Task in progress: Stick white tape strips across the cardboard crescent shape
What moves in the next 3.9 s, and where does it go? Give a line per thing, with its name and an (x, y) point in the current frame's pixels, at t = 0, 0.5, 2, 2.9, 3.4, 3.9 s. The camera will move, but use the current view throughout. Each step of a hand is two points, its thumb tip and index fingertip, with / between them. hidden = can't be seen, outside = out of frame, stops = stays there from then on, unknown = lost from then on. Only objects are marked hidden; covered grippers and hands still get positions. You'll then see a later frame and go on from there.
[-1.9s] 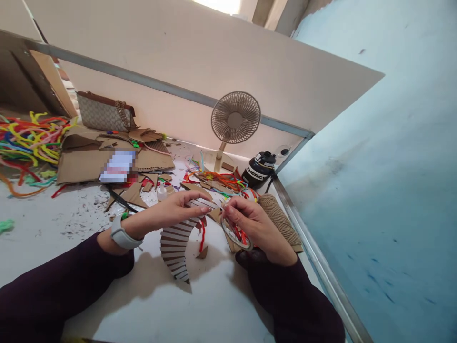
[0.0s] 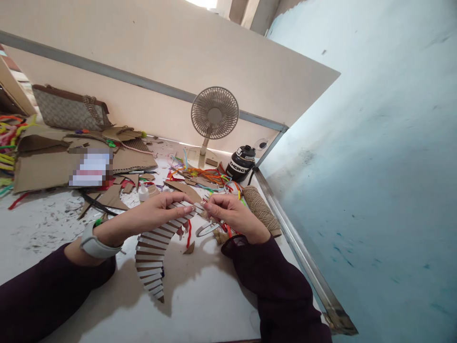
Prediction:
thin white tape roll: (208, 229) (208, 231) (208, 229) (209, 229) (210, 224) (198, 229)
right hand: (204, 204)/(209, 218) (206, 202)/(210, 216) (201, 204)/(208, 215) (202, 207)/(205, 214) (210, 208)/(203, 196) (211, 191)/(205, 187)

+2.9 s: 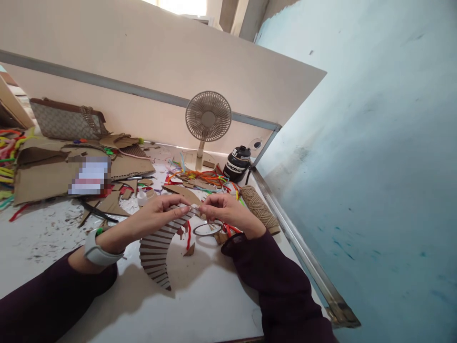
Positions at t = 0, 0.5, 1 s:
thin white tape roll: (207, 229) (207, 224) (196, 229)
right hand: (198, 208)/(203, 215) (206, 208)/(199, 198) (207, 192)/(202, 188)

